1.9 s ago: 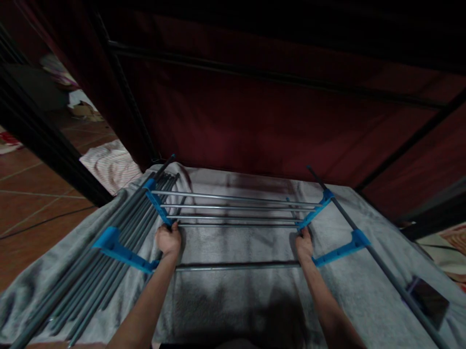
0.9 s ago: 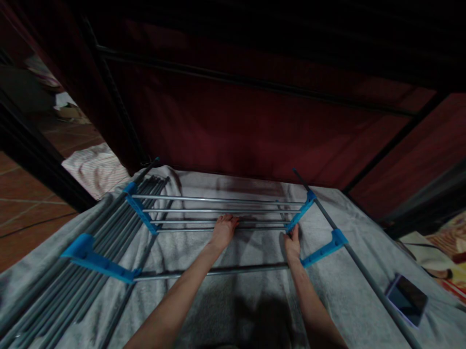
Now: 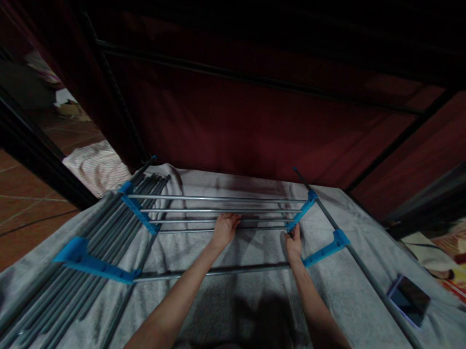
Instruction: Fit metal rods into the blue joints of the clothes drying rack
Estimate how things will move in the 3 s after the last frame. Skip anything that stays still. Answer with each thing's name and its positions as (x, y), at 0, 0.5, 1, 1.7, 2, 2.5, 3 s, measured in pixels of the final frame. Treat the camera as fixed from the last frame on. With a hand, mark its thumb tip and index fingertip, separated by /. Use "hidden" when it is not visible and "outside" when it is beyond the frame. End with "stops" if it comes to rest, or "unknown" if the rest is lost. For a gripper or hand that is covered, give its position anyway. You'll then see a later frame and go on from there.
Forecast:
left hand: (238, 221)/(240, 220) (238, 221)/(241, 220) (190, 234)/(196, 232) (154, 241)/(155, 237) (154, 240)/(155, 237) stops
right hand: (286, 233)/(295, 224) (286, 234)/(295, 224) (288, 237)/(290, 228) (263, 232)/(260, 230) stops

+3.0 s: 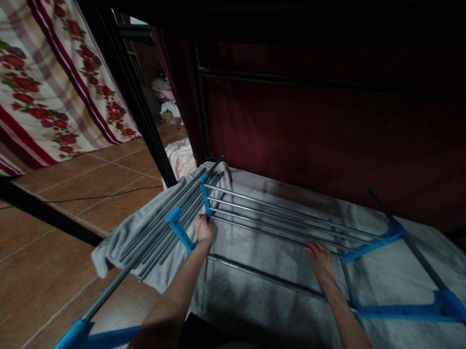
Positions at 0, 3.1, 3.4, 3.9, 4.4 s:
left hand: (210, 220)/(211, 220) (217, 216)/(215, 220) stops
right hand: (308, 249)/(303, 246) (353, 278)/(357, 267) (350, 278)/(359, 267) (347, 276)/(363, 269) (342, 273)/(363, 270)

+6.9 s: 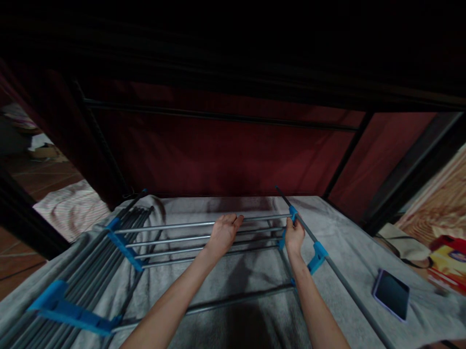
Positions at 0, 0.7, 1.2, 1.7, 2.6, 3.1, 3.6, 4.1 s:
left hand: (236, 225)/(243, 219) (235, 226)/(242, 220) (235, 225)/(242, 220) (235, 225)/(241, 221) (236, 225)/(240, 222) (235, 225)/(241, 222) (242, 227)/(243, 220) (139, 246)/(141, 246)

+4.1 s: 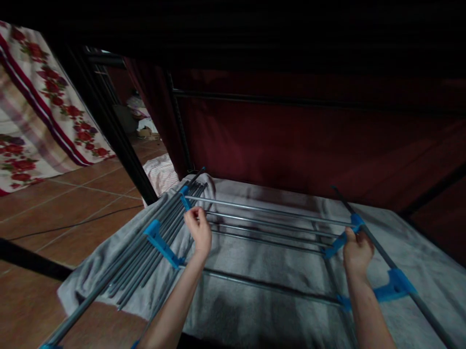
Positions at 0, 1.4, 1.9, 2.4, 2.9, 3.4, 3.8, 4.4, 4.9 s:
left hand: (202, 210)/(203, 211) (188, 200)/(191, 196) (190, 199)/(190, 195) (190, 197)/(193, 198) (189, 197)/(192, 197) stops
right hand: (347, 229)/(350, 237) (348, 230)/(353, 239) (350, 231)/(351, 232) (348, 228)/(349, 227) (349, 225)/(350, 228) (351, 226)/(350, 230) (353, 224)/(350, 223) (359, 225)/(355, 222) (355, 226)/(356, 222)

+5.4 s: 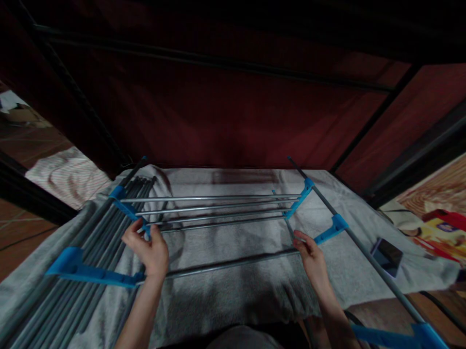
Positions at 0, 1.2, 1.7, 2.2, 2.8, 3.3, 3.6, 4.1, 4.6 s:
left hand: (155, 227)/(143, 222) (225, 269)/(224, 272) (113, 191)/(101, 181) (127, 194)/(118, 196) (120, 197)/(115, 198) (122, 197)/(115, 197) (127, 190)/(114, 182) (217, 199)/(220, 194) (221, 198)/(224, 193)
right hand: (296, 241)/(294, 235) (316, 203)/(317, 195) (310, 186)/(305, 190) (306, 190)/(303, 190) (305, 184)/(302, 184) (303, 186)/(299, 183) unknown

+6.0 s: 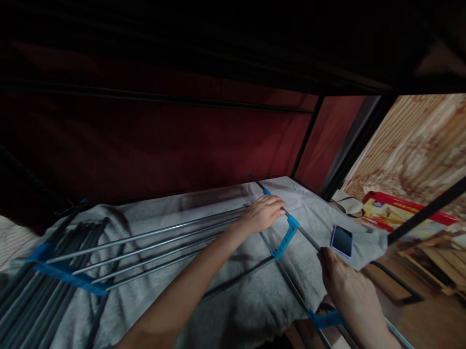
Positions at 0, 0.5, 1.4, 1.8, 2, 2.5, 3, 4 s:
left hand: (283, 213)/(286, 208) (299, 209)/(285, 213) (276, 201)/(276, 200) (244, 212)/(243, 210) (244, 209)/(245, 210) (245, 208)/(246, 207) (245, 208)/(246, 207) (245, 212)/(243, 206)
right hand: (324, 261)/(322, 263) (323, 257)/(318, 258) (313, 242)/(311, 231) (277, 199)/(274, 196) (272, 200)/(267, 196) stops

